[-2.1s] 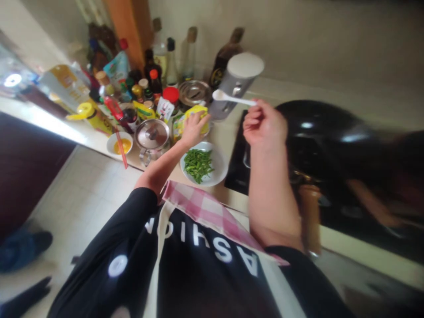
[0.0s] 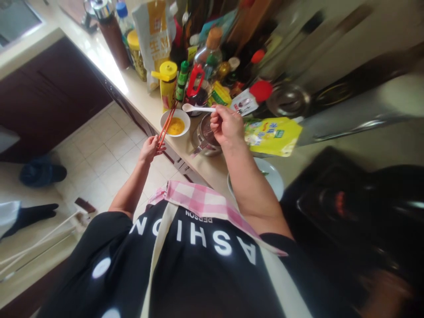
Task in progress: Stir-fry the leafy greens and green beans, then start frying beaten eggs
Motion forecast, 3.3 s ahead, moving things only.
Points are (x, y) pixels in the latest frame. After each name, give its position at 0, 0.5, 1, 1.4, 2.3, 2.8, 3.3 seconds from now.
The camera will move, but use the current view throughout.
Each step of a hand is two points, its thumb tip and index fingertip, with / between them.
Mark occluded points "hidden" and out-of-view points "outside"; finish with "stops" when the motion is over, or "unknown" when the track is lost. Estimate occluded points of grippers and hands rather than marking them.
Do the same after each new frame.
white plastic spoon: (198, 109) (200, 108) (384, 119) (396, 151) hidden hidden hidden
yellow seasoning pouch: (272, 136) (272, 136) (272, 136) (267, 122) (275, 120) (275, 135) (275, 135)
left hand: (159, 134)/(160, 139) (135, 133)/(135, 136) (274, 167)/(284, 144) (297, 149)/(312, 127) (295, 144)/(302, 122) (219, 185)/(218, 183) (151, 162)/(150, 164)
right hand: (212, 102)/(214, 107) (214, 102)/(216, 108) (417, 145)/outside outside (334, 153)/(369, 145) (199, 136)/(191, 123) (159, 139)/(159, 140)

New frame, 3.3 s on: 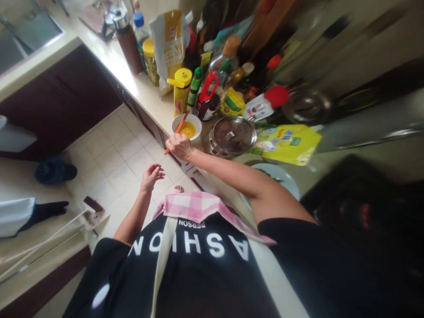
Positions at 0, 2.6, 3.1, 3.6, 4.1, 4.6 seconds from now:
pair of red chopsticks: (178, 132) outside outside outside hidden hidden
small white egg bowl: (187, 127) hidden (397, 296) outside outside outside
right hand: (171, 142)/(170, 143) outside outside unknown

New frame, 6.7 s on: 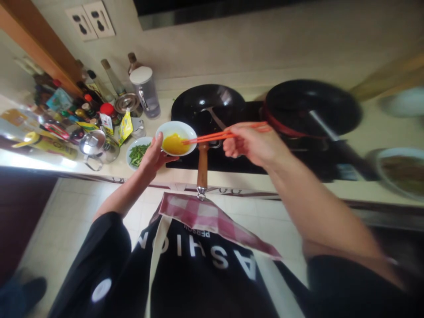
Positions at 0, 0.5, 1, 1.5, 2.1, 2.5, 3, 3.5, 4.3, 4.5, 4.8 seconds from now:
pair of red chopsticks: (224, 135) (234, 129) (230, 136) (244, 127) (239, 142) (222, 131) (227, 102) (149, 103) (141, 126) (138, 128) (135, 130)
small white egg bowl: (176, 139) (177, 139) (179, 138) (179, 137) (175, 131) (177, 125) (174, 121) (180, 113) (163, 121) (162, 122) (158, 124)
black wok with wooden handle: (208, 108) (208, 108) (208, 108) (208, 108) (208, 108) (208, 108) (208, 108) (219, 104) (210, 111) (209, 110) (206, 108)
metal spatula with wooden handle: (219, 123) (219, 123) (219, 123) (219, 123) (219, 123) (219, 123) (219, 123) (226, 128) (223, 132) (221, 131) (220, 130)
left hand: (162, 132)/(164, 132) (163, 132)/(165, 131) (165, 130)/(166, 130) (164, 130)/(168, 131) (160, 125)/(163, 125) (161, 120)/(166, 119) (160, 119)/(163, 116) (163, 106)/(170, 105) (145, 119)/(148, 116) (143, 123)/(146, 122) (141, 126)/(146, 124)
right hand: (228, 124)/(229, 131) (231, 123)/(232, 131) (235, 124)/(235, 130) (245, 121)/(244, 126) (256, 141)/(252, 141) (245, 138)/(240, 138) (253, 117)/(243, 123) (188, 131)/(191, 140) (193, 168)/(198, 168) (197, 171)/(201, 167) (198, 171)/(202, 167)

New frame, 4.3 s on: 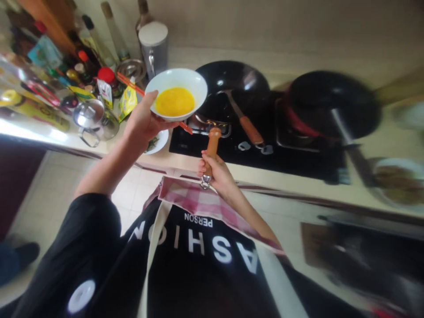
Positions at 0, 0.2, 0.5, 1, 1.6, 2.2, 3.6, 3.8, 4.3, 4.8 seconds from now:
pair of red chopsticks: (149, 97) (145, 100) (141, 102) (144, 100) (170, 73) (299, 62) (333, 136) (287, 128) (254, 79) (259, 69)
small white egg bowl: (176, 95) (174, 96) (170, 98) (173, 97) (205, 73) (211, 70) (211, 67) (218, 65) (228, 60) (232, 58)
black wok with wooden handle: (230, 91) (225, 90) (222, 87) (225, 90) (242, 84) stops
metal spatula with wooden handle: (242, 117) (236, 117) (234, 116) (238, 117) (264, 121) stops
left hand: (156, 88)/(158, 86) (152, 94)/(154, 94) (150, 97)/(154, 96) (152, 94)/(151, 92) (183, 63)/(188, 63) (203, 51)/(195, 58) (220, 59)/(208, 44) (235, 62)/(221, 42) (243, 64)/(229, 37) (246, 71)/(231, 41)
right hand: (202, 155)/(206, 155) (204, 158)/(208, 154) (206, 158)/(209, 154) (214, 154)/(210, 158) (213, 123)/(221, 103) (286, 104)/(285, 109) (317, 172)/(302, 169) (302, 156)/(285, 156) (263, 88)/(252, 90) (263, 87)/(254, 89)

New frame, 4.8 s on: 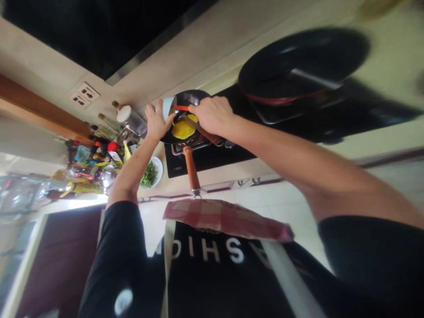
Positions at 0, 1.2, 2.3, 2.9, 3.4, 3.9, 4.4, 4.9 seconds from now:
pair of red chopsticks: (184, 109) (187, 115) (179, 125) (185, 120) (169, 141) (143, 166) (143, 216) (88, 291)
small white egg bowl: (169, 110) (169, 109) (154, 119) (153, 122) (159, 136) (151, 165) (132, 220) (94, 298)
left hand: (179, 112)/(165, 101) (180, 112)/(165, 101) (143, 109)/(146, 111) (138, 120)/(145, 122) (151, 146)/(157, 141) (140, 176)/(147, 167) (123, 233)/(126, 226) (90, 315)/(92, 305)
right hand: (191, 116)/(193, 116) (191, 122)/(192, 121) (196, 133)/(193, 132) (199, 128)/(195, 124) (182, 144)/(183, 145) (167, 175)/(159, 171) (156, 213)/(151, 213) (95, 282)/(99, 286)

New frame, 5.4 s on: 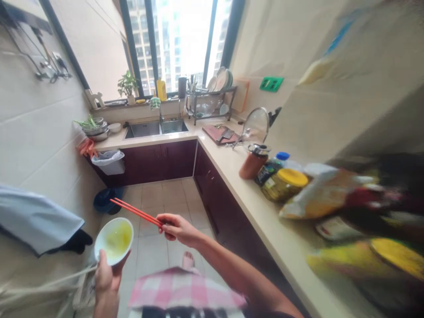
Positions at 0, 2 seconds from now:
small white egg bowl: (114, 241) (157, 136)
left hand: (109, 246)/(109, 238) (153, 136)/(153, 137)

